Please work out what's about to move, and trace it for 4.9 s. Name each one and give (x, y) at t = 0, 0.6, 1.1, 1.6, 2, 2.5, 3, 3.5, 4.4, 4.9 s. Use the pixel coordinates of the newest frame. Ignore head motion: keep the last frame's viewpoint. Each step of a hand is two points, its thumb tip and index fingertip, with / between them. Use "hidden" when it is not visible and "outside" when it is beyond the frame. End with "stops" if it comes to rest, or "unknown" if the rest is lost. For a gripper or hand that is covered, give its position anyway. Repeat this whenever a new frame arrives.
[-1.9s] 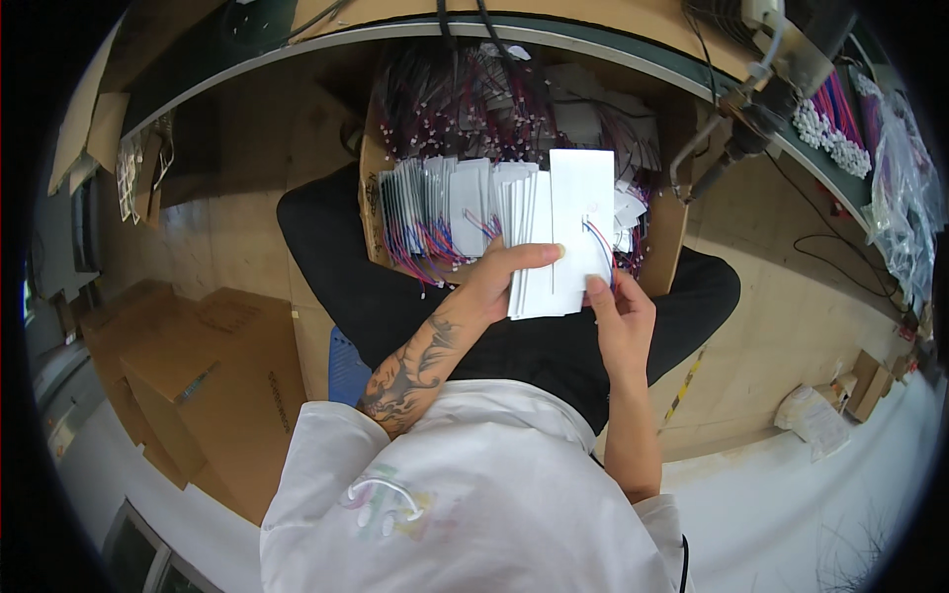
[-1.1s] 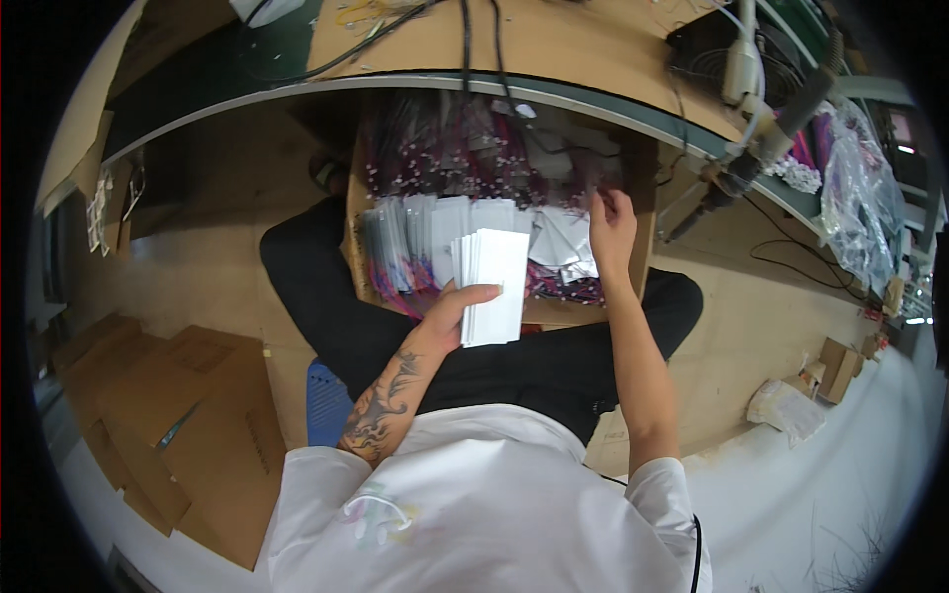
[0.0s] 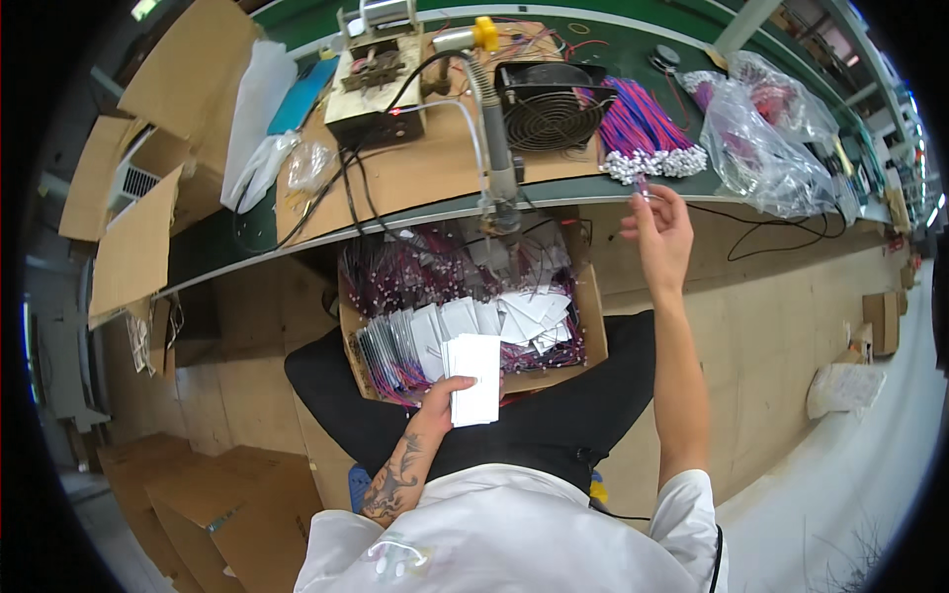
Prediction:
stack of white panels: (473, 380) (509, 383) (517, 395) (495, 333) (502, 309) (502, 301) (501, 304) (501, 305) (507, 297) (507, 293)
white rectangular panel: (476, 380) (514, 381) (524, 395) (507, 329) (521, 301) (526, 293) (526, 295) (525, 297) (534, 288) (531, 285)
red and blue wire lead: (641, 181) hidden hidden (535, 330) (550, 311) (555, 303) (555, 305) (553, 311) (554, 299) (547, 291)
left hand: (474, 383)/(493, 367) (498, 385)/(528, 367) (518, 401)/(539, 380) (493, 346)/(515, 317) (505, 318)/(528, 287) (505, 311)/(526, 278) (507, 314)/(526, 281) (511, 316)/(522, 286) (514, 305)/(530, 276) (512, 304)/(526, 276)
right hand: (648, 198)/(652, 186) (556, 379)/(561, 375) (549, 336)/(542, 341) (544, 334)/(542, 350) (558, 309)/(557, 327) (565, 301)/(564, 320) (565, 302)/(564, 322) (567, 304)/(560, 326) (558, 298)/(558, 316) (556, 292)/(557, 314)

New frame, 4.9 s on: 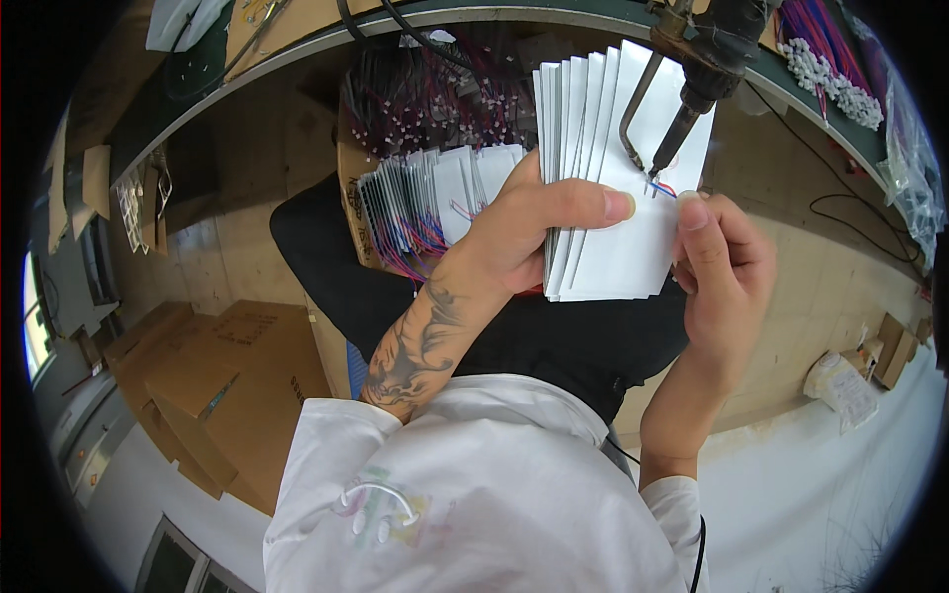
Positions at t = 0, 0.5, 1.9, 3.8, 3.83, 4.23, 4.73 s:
stack of white panels: (608, 176) (598, 192) (496, 236) (571, 205) (573, 201) (586, 193) (595, 183)
white rectangular panel: (652, 176) (640, 191) hidden hidden hidden hidden hidden
white rectangular panel: hidden hidden (505, 235) (611, 200) (615, 196) (628, 188) (640, 176)
red and blue wire lead: (673, 194) (654, 207) hidden hidden hidden hidden hidden
red and blue wire lead: hidden hidden hidden (650, 219) (653, 217) (659, 214) (677, 210)
left hand: (621, 202)/(639, 155) (607, 219)/(629, 170) (497, 241)/(522, 219) (591, 230)/(612, 173) (599, 226)/(619, 169) (610, 212)/(635, 154) (621, 202)/(635, 147)
right hand: (691, 205)/(675, 234) (667, 217)/(657, 249) (678, 160)/(675, 149) (662, 231)/(654, 263) (665, 228)/(658, 261) (675, 224)/(669, 260) (695, 220)/(687, 259)

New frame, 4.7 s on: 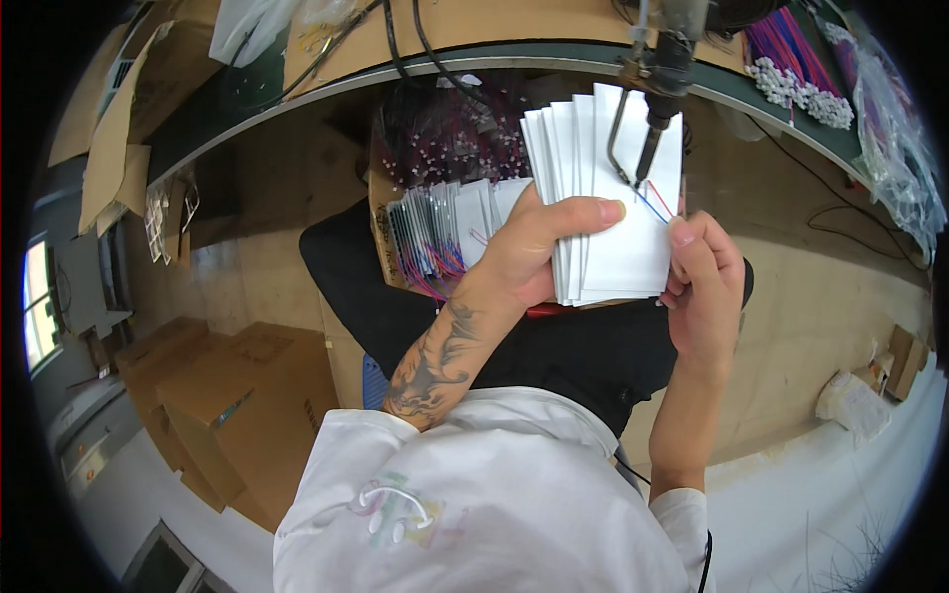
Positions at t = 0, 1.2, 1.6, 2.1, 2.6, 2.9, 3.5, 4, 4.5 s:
stack of white panels: (596, 197) hidden (588, 202) (569, 212) (480, 285) (478, 278) (476, 276) (534, 293) (555, 332)
white rectangular panel: (633, 190) hidden (625, 195) (600, 206) (585, 209) hidden hidden hidden hidden
white rectangular panel: hidden hidden hidden hidden (490, 282) (488, 274) (486, 276) (545, 295) (568, 343)
red and blue wire lead: (666, 216) (659, 223) (655, 225) (633, 232) (609, 222) hidden hidden hidden hidden
right hand: (681, 223)/(678, 258) (676, 234)/(674, 267) (671, 235)/(672, 268) (645, 241)/(644, 261) (617, 230)/(608, 239) (601, 147)/(601, 147) (793, 158)/(774, 147) (695, 255)/(686, 252) (624, 276)/(596, 265)

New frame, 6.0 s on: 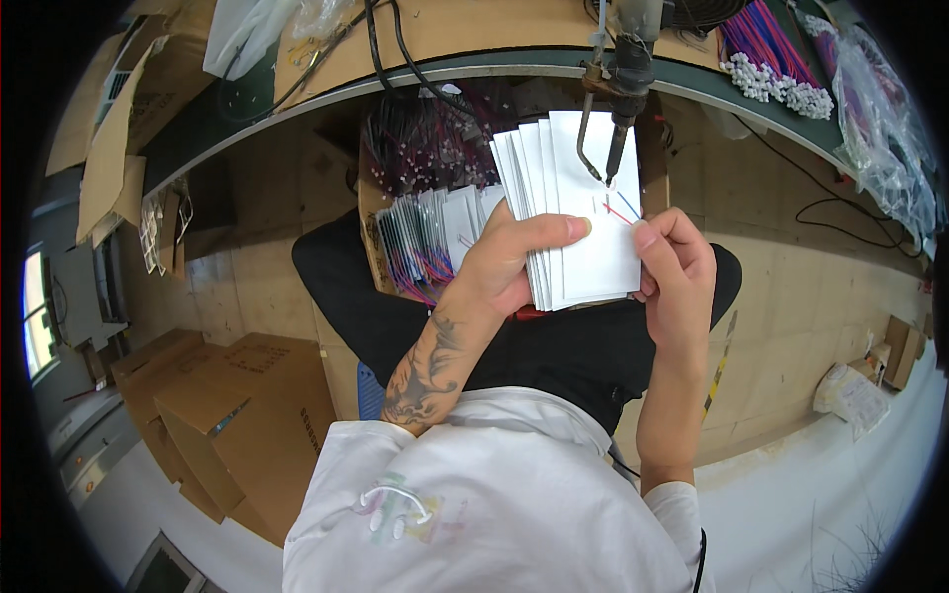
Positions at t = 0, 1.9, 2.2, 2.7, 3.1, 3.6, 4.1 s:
stack of white panels: (564, 212) (579, 193) (578, 196) (580, 197) (577, 202) (486, 265) (468, 285)
white rectangular panel: (598, 205) (611, 187) (612, 189) (612, 191) (609, 196) (565, 225) hidden
red and blue wire lead: (635, 221) (635, 210) (637, 210) (636, 212) (633, 215) (591, 238) hidden
left hand: (583, 229)/(590, 181) (596, 203)/(604, 164) (596, 206)/(604, 166) (598, 209)/(606, 170) (593, 212)/(601, 175) (503, 265)/(509, 242) (478, 291)/(489, 264)
right hand: (641, 229)/(642, 248) (643, 218)/(649, 237) (648, 218)/(655, 237) (648, 220)/(652, 237) (640, 225)/(643, 240) (596, 245)/(591, 254) (581, 155)/(592, 140)

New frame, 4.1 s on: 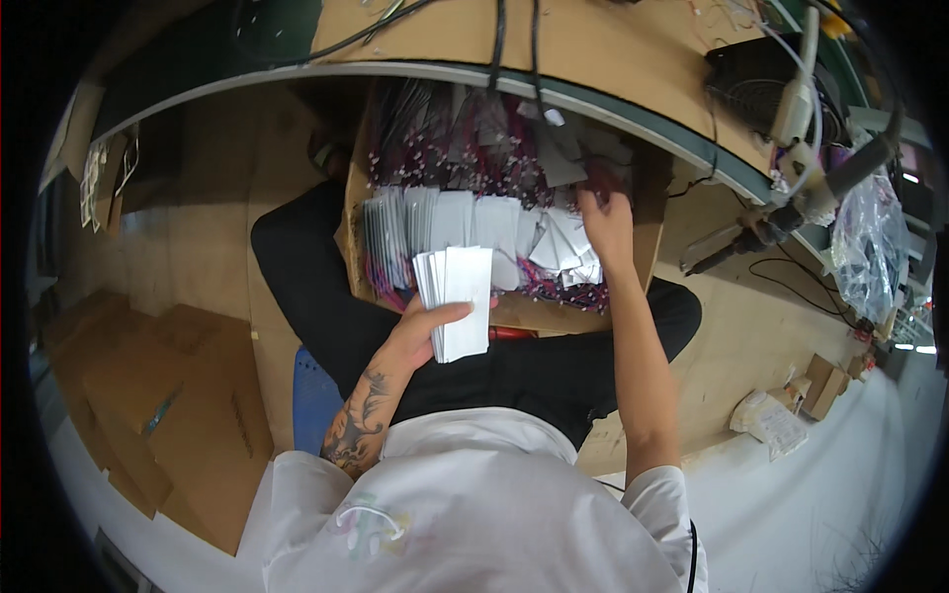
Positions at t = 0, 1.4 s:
right hand: (588, 187)/(599, 172) (788, 213)/(785, 207)

